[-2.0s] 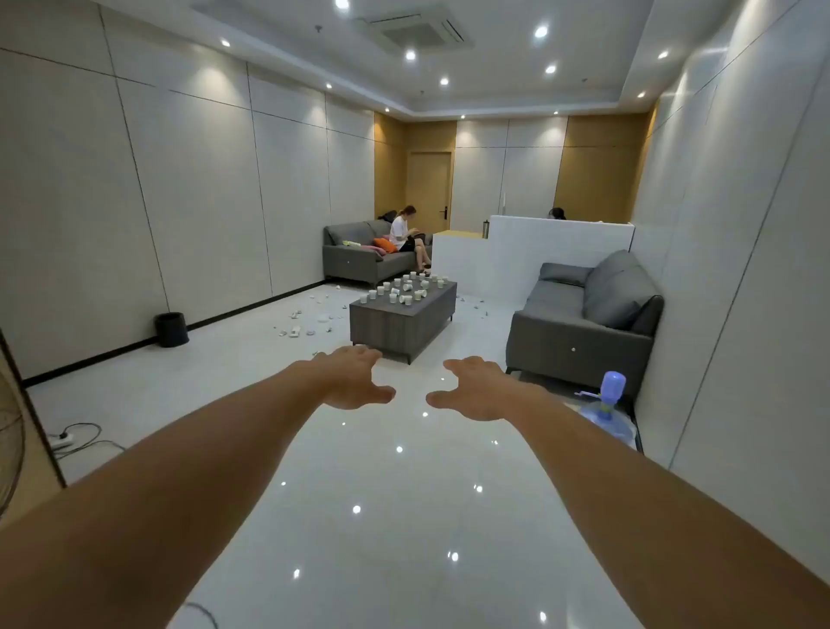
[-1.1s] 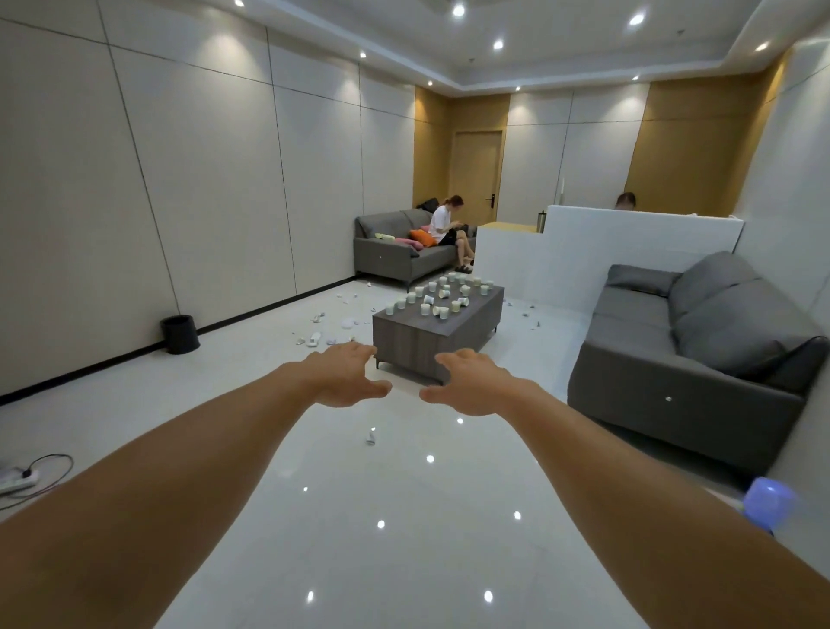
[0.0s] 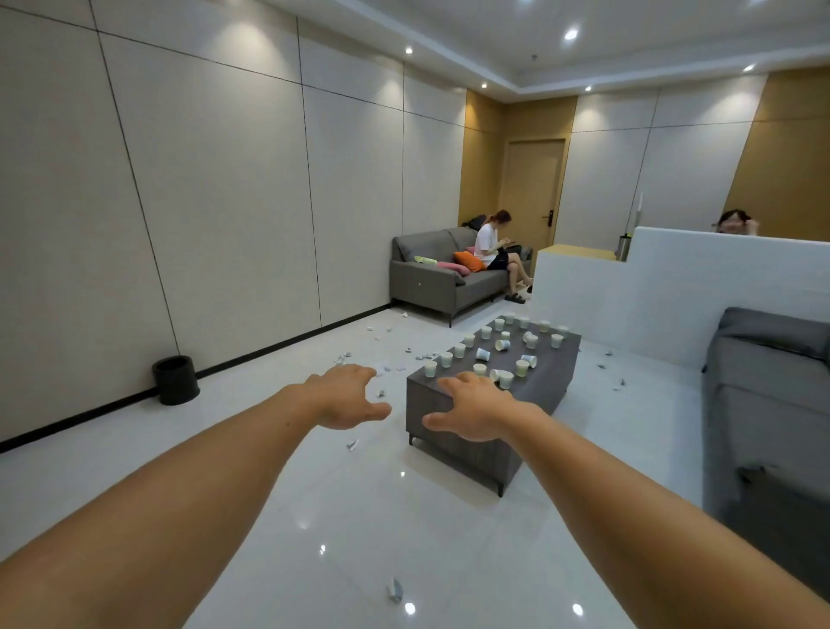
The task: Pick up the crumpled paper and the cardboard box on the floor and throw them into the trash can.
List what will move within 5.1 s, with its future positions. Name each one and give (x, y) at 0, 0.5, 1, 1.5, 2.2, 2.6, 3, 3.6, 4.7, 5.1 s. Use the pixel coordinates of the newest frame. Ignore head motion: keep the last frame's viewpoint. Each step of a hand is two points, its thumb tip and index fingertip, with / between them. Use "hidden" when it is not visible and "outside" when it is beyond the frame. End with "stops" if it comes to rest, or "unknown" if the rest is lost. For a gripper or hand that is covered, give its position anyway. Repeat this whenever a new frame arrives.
crushed blue and white paper cup: (396, 591) (396, 591) (396, 591) (396, 591) (396, 591) (389, 591) (359, 500) (327, 405) (331, 427) (324, 419)
crushed blue and white paper cup: (351, 445) (351, 445) (351, 445) (351, 445) (351, 445) (351, 445) (351, 445) (351, 445) (350, 443) (341, 427)
left hand: (391, 406)/(375, 367) (387, 340)/(376, 321) (380, 323)/(372, 312) (385, 370)/(374, 364) (378, 536)/(369, 533) (377, 563)/(368, 561) (360, 499)/(354, 493) (327, 405)/(324, 402) (332, 425)/(328, 425) (324, 417)/(320, 418)
right hand: (424, 418)/(440, 376) (406, 344)/(416, 325) (391, 328)/(399, 317) (393, 375)/(395, 367) (389, 554)/(386, 544) (394, 583)/(390, 587) (361, 497)/(362, 498) (345, 410)/(348, 403) (347, 443)/(354, 436) (338, 428)/(344, 423)

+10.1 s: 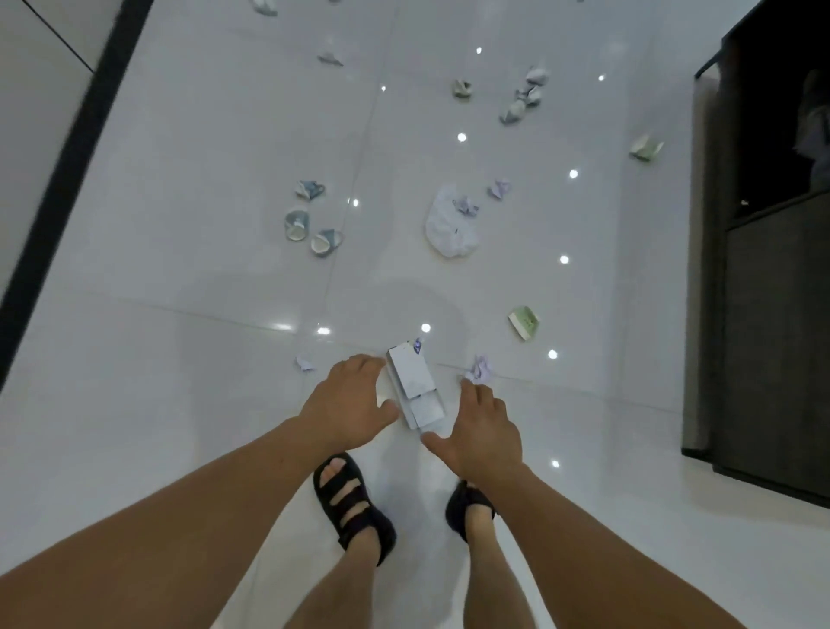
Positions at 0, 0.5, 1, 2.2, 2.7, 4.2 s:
white cardboard box: (416, 385) (416, 385) (403, 378) (362, 297) (15, 201) hidden
crumpled lilac paper ball: (479, 371) (479, 371) (479, 371) (438, 342) (101, 218) hidden
left hand: (397, 398)/(381, 352) (390, 394)/(379, 370) (397, 366)/(375, 323) (365, 332)/(345, 328) outside unknown
right hand: (423, 430)/(464, 379) (398, 414)/(430, 370) (425, 400)/(420, 354) (436, 354)/(434, 325) (130, 263)/(109, 159) unknown

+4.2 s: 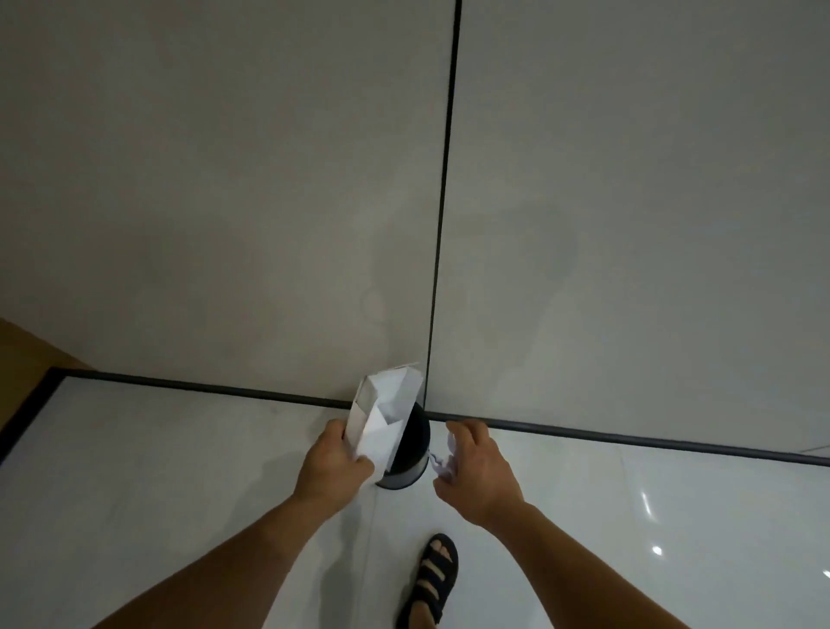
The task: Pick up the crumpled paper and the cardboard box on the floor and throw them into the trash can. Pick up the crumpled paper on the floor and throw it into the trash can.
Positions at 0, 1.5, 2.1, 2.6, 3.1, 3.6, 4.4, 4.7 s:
left hand: (366, 459)/(350, 434) (409, 425)/(411, 391) outside/(632, 628) outside outside outside outside outside
right hand: (432, 474)/(446, 421) (439, 449)/(472, 433) outside outside outside outside outside outside

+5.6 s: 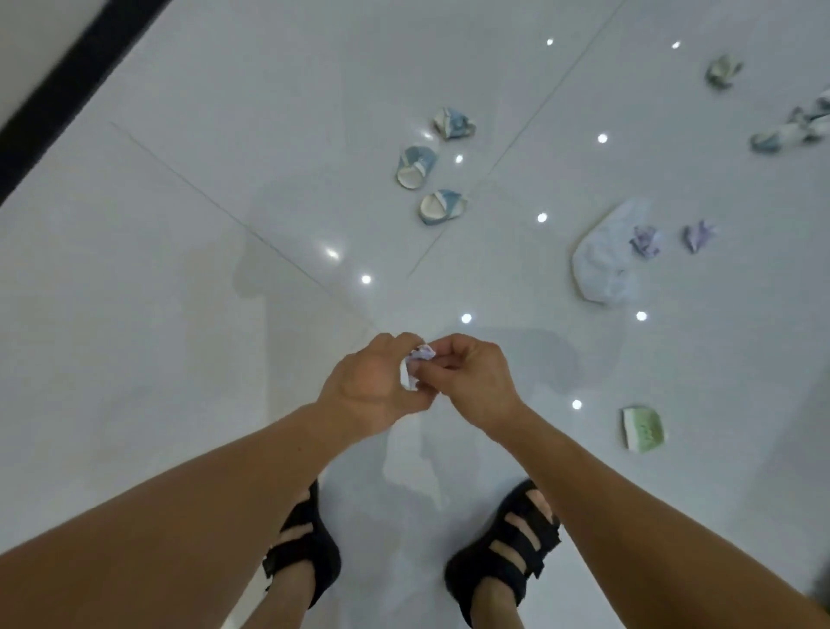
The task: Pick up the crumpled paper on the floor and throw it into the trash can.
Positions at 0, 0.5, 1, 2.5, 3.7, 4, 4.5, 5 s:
crushed green and white paper cup: (409, 374) hidden hidden hidden hidden hidden hidden outside
small lilac paper scrap: (423, 353) (689, 386) (637, 357) hidden hidden hidden hidden outside
flattened green and white paper cup: (643, 428) (643, 428) (638, 422) hidden hidden hidden hidden outside
left hand: (437, 384)/(431, 348) (689, 394)/(712, 338) (633, 356)/(635, 357) unknown
right hand: (410, 365)/(419, 363) (728, 442)/(754, 415) (621, 435)/(664, 406) unknown

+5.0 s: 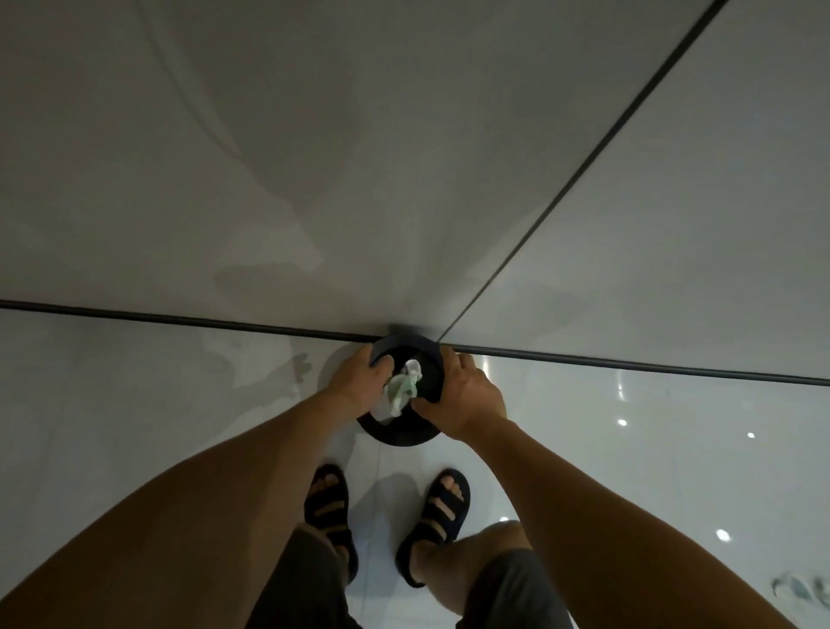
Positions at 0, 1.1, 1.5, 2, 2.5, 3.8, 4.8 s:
crushed blue and white paper cup: (797, 593) (797, 593) (797, 593) (797, 593) (797, 593) (801, 595) (805, 546)
crushed blue and white paper cup: outside outside outside outside outside outside (817, 595)

